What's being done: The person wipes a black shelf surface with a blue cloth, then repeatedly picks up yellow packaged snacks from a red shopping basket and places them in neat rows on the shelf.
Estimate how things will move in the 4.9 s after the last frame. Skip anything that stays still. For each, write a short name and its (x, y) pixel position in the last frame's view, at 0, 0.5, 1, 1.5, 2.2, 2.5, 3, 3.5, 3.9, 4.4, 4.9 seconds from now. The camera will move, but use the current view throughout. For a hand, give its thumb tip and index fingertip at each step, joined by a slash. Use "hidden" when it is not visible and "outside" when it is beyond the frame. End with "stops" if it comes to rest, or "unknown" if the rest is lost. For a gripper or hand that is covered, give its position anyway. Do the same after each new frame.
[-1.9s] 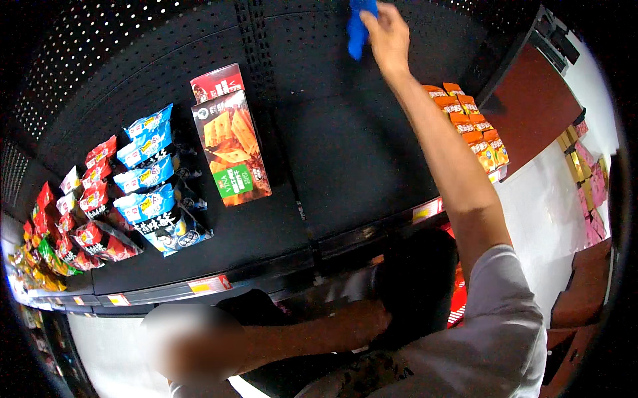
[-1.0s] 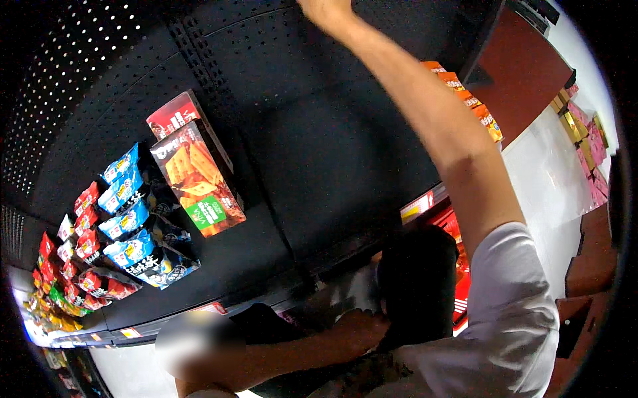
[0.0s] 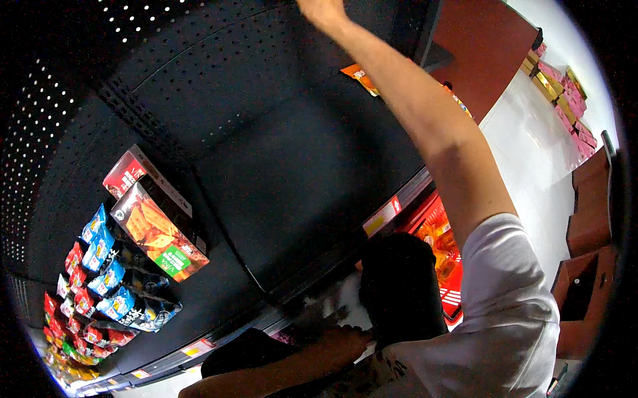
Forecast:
blue cloth: (284, 92) (311, 81) (208, 147) (204, 172) (257, 264) (302, 251) (324, 283) (322, 285) (323, 292) (323, 296) (323, 313)
left hand: (360, 349)/(360, 342) (358, 344)/(361, 336) (361, 349)/(367, 337) (361, 348)/(363, 341) (351, 332)/(352, 326) (346, 311)/(346, 302) (318, 293)/(291, 256) (307, 303)/(289, 290) (313, 306)/(298, 295) (319, 312)/(315, 309) (299, 288)/(301, 280)
right hand: outside (317, 88)/(318, 78) (218, 151)/(209, 146) (224, 175)/(210, 177) (280, 268)/(268, 266) (309, 234)/(303, 231) (339, 271)/(330, 263) (340, 274)/(335, 260) (339, 273)/(332, 265) (336, 285)/(327, 272) (333, 318)/(309, 310)

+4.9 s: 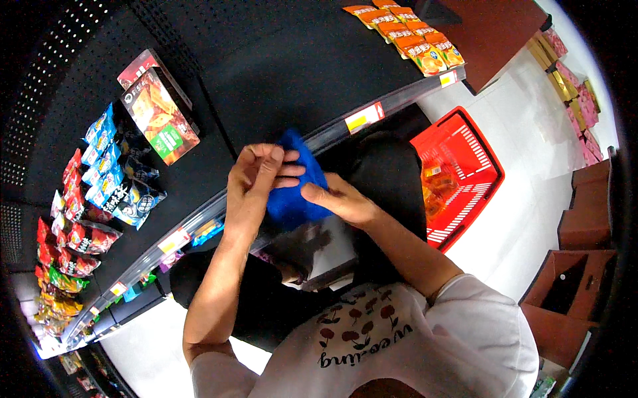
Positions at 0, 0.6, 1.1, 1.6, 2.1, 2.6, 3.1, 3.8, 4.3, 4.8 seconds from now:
blue cloth: (297, 184) (445, 153) (485, 200) (476, 210) stops
yellow packaged snack: hidden hidden hidden hidden hidden (435, 183) (435, 138) (358, 118) (326, 124) (297, 126)
left hand: (276, 150)/(279, 150) (239, 143)/(253, 138) (266, 134)/(274, 135) (285, 130)/(290, 131) (290, 136)/(297, 137) (306, 136)/(314, 141) (368, 158)/(364, 145) (360, 155)/(351, 131) (322, 156)/(314, 133) (285, 155)/(277, 131)
right hand: (305, 186)/(285, 187) (478, 147)/(463, 153) (491, 206)/(490, 200) (470, 233)/(474, 233) (419, 196)/(428, 179) (426, 183)/(423, 180) (443, 155)/(439, 143) (388, 118)/(374, 111) (355, 91)/(341, 78) (325, 103)/(318, 96)

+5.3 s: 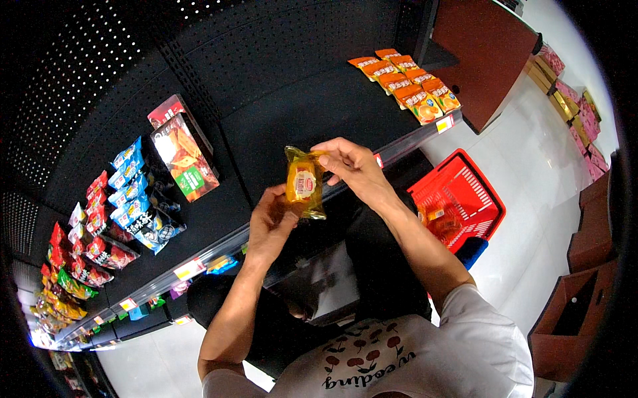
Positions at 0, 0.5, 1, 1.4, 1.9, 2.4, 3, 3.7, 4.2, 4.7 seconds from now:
yellow packaged snack: (304, 183) (298, 199) (260, 129) (251, 117) (241, 113) stops
left hand: (300, 205)/(294, 189) (281, 192)/(280, 187) (247, 137)/(245, 144) (238, 132)/(234, 131) (234, 129)/(229, 121) (235, 128)/(225, 120) (237, 128)/(224, 119) (284, 145)/(291, 145) (291, 150)/(295, 155) (296, 156)/(301, 159)
right hand: (322, 160)/(315, 154) (307, 164)/(300, 154) (279, 125)/(285, 124) (271, 112)/(277, 103) (260, 111)/(257, 105) (259, 112)/(256, 103) (259, 111)/(255, 102) (339, 97)/(331, 98) (415, 248)/(419, 232) (420, 229)/(425, 215)

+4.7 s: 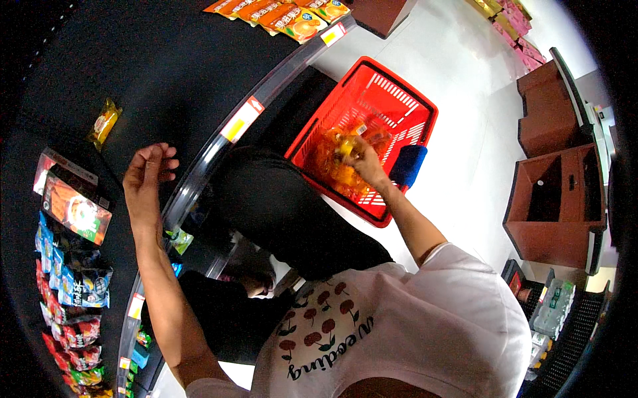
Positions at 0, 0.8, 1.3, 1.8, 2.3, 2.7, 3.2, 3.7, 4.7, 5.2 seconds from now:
yellow packaged snack: (347, 147) (234, 126) (202, 184) (187, 190) (152, 150) (129, 138) (119, 133) (114, 132) (109, 134) (109, 134)
left hand: (155, 149)/(166, 147) (212, 167)/(216, 158) (151, 175)/(163, 160) (144, 181)/(154, 181) (139, 177)/(151, 170) (116, 157)/(114, 165) (114, 154)/(109, 151) (116, 151)/(106, 151) (135, 158)/(134, 145) (145, 161)/(148, 150)
right hand: (342, 156)/(342, 139) (242, 112)/(215, 95) (181, 175)/(168, 146) (167, 186)/(155, 169) (153, 136)/(151, 118) (137, 119)/(143, 110) (132, 116)/(134, 110) (129, 113)/(127, 107) (354, 131)/(352, 121) (350, 181)/(347, 158)

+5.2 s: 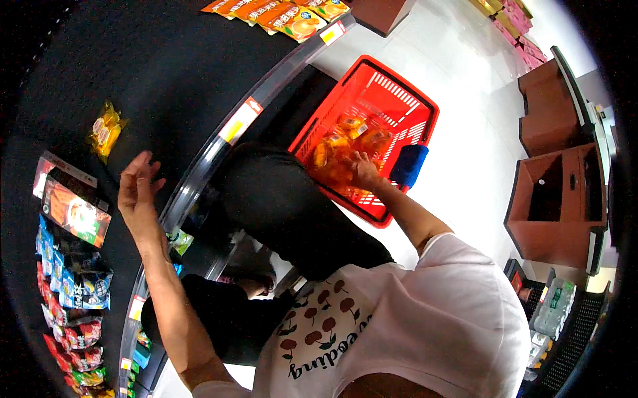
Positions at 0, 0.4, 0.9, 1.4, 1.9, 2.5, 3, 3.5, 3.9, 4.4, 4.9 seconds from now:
yellow packaged snack: hidden (357, 124) (219, 130) (159, 167) (123, 158) (122, 145) (120, 145) (115, 148) stops
left hand: (142, 166)/(146, 155) (156, 168)/(160, 155) (202, 174)/(194, 151) (158, 193)/(153, 185) (122, 181)/(119, 182) (124, 167)/(119, 163) (123, 167)/(117, 165) (170, 174)/(164, 164) (171, 179)/(169, 167) (179, 171)/(179, 159) (180, 174)/(179, 162)
right hand: (349, 181)/(346, 158) (369, 125)/(355, 114) (252, 113)/(221, 97) (177, 153)/(174, 135) (141, 144)/(147, 131) (136, 131)/(139, 118) (134, 129)/(138, 116) (194, 77)/(187, 70) (354, 138)/(352, 128) (340, 184)/(340, 169) (350, 158)/(347, 147)

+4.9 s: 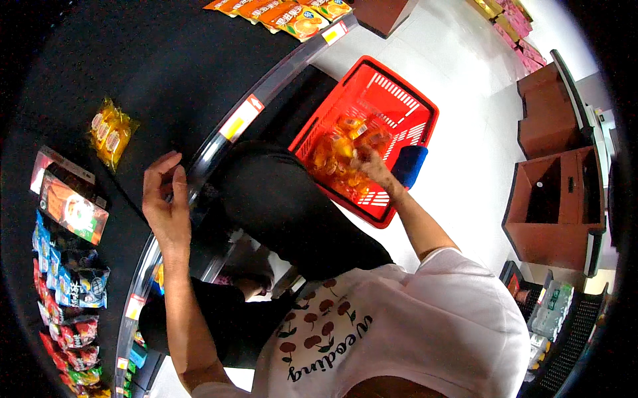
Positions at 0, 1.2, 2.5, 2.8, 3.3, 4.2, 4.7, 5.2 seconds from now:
yellow packaged snack: (346, 151) (182, 190) (135, 151) (132, 152) (129, 155) stops
yellow packaged snack: hidden hidden hidden hidden hidden (326, 153) (337, 150) (278, 127)
left hand: (182, 168)/(181, 155) (158, 190)/(154, 175) (131, 181)/(129, 173) (131, 178)/(129, 172) (129, 181)/(122, 176) (156, 178)/(154, 167) (164, 178)/(161, 166) (196, 191)/(190, 170)
right hand: (352, 158)/(350, 147) (172, 178)/(168, 144) (151, 134)/(158, 128) (150, 133)/(155, 128) (147, 127)/(153, 121) (319, 160)/(329, 153) (347, 152)/(344, 148) (301, 148)/(288, 103)

